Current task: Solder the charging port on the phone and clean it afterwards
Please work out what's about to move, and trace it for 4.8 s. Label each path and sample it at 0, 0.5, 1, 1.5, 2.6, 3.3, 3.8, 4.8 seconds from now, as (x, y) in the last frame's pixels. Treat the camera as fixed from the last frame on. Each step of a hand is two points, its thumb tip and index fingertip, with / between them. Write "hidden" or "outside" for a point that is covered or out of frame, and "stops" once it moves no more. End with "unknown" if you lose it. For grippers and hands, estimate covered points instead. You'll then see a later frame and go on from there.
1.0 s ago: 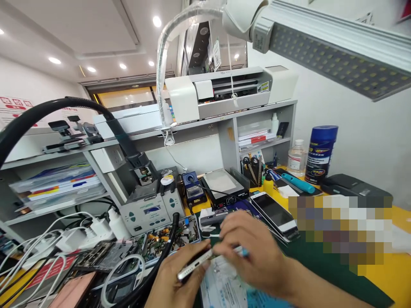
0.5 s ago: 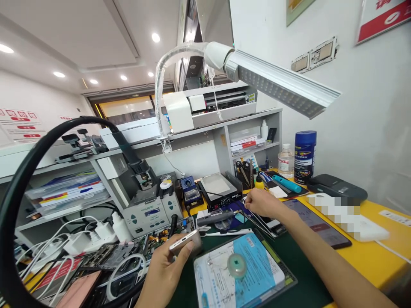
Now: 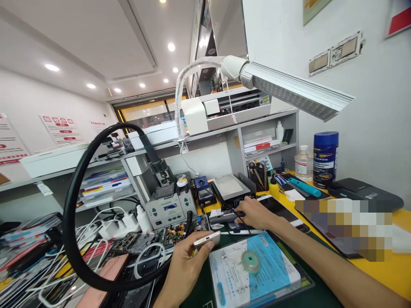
white smartphone: (207, 240) (212, 249) (212, 249) (211, 248) (212, 250) stops
gray rotary grinding pen: (225, 218) (241, 198) (237, 197) (234, 203) (236, 183) (246, 182) (247, 182) (234, 198)
left hand: (213, 240)/(216, 235) (215, 250)/(221, 240) (215, 250)/(221, 241) (215, 250)/(221, 241) (214, 249)/(219, 241) (216, 251)/(221, 242) (217, 252)/(221, 243) (220, 252)/(222, 244)
right hand: (237, 219)/(236, 211) (251, 201)/(252, 194) (247, 200)/(251, 197) (242, 208)/(243, 205) (249, 187)/(244, 194) (246, 192)/(245, 192) (246, 191)/(246, 191) (240, 209)/(240, 203)

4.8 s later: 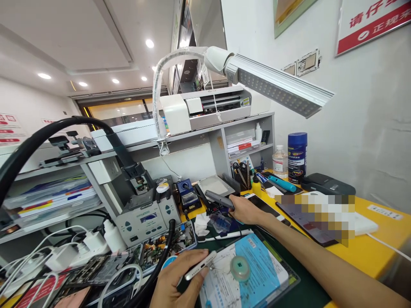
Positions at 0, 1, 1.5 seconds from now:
gray rotary grinding pen: (220, 200) (220, 207) (231, 179)
right hand: (226, 211)/(226, 205) (230, 212)/(229, 204) (228, 189)/(230, 190)

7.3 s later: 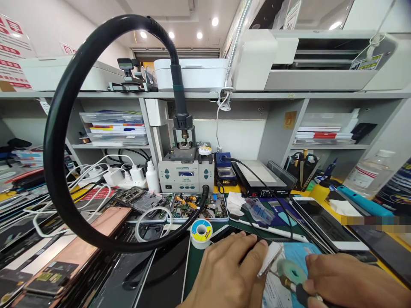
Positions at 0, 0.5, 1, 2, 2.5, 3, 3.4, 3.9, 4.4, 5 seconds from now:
white smartphone: (270, 260) (270, 260) (242, 235) (245, 243) (243, 244) (244, 244) (245, 243) (245, 244) (244, 247) (244, 247)
gray rotary grinding pen: hidden hidden (352, 243) (319, 267) (319, 271) (317, 271) (317, 270) (318, 269) (314, 274) (317, 273)
left hand: (258, 270)/(266, 242) (257, 270)/(266, 243) (242, 243)/(252, 229) (225, 234)/(250, 237) (259, 252)/(253, 239) (258, 253)/(255, 239) (240, 239)/(252, 239) (233, 235)/(250, 237) (237, 243)/(256, 240) (235, 245)/(249, 240)

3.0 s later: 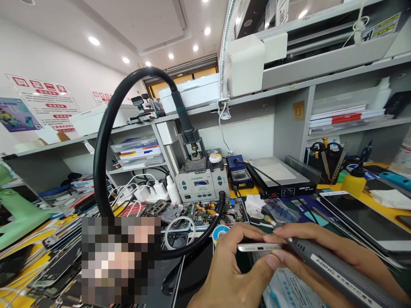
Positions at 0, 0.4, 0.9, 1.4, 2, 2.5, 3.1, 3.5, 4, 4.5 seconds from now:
white smartphone: (260, 248) (261, 247) (261, 248) (260, 251) (260, 251) (260, 251) (259, 248) (259, 239) (253, 236) (254, 238)
gray rotary grinding pen: (337, 273) (340, 272) (345, 271) (341, 275) (344, 275) (342, 275) (342, 273) (359, 255) outside outside
left hand: (276, 257)/(272, 243) (256, 243)/(270, 243) (248, 240)/(268, 240) (254, 247)/(273, 244) (251, 249)/(267, 244) (259, 248)/(270, 244) (244, 249)/(257, 241) (267, 242)/(272, 230) (261, 241)/(265, 231) (265, 244)/(266, 234)
right hand: (278, 246)/(278, 234) (278, 249)/(277, 235) (280, 247)/(279, 234) (280, 252)/(277, 236) (280, 252)/(275, 235) (278, 252)/(275, 235) (278, 249)/(277, 235) (285, 229)/(279, 210) (342, 175)/(314, 187) (372, 182)/(364, 187)

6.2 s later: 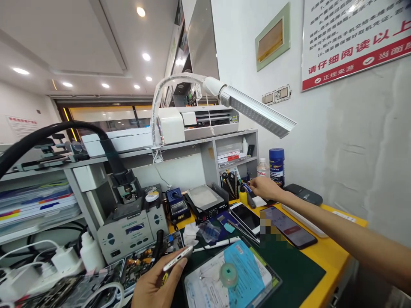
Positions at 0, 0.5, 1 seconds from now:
metal tweezers: (244, 225) (244, 229) (229, 241)
right hand: (247, 194)/(246, 190) (222, 204)/(221, 203) (221, 230)/(232, 228)

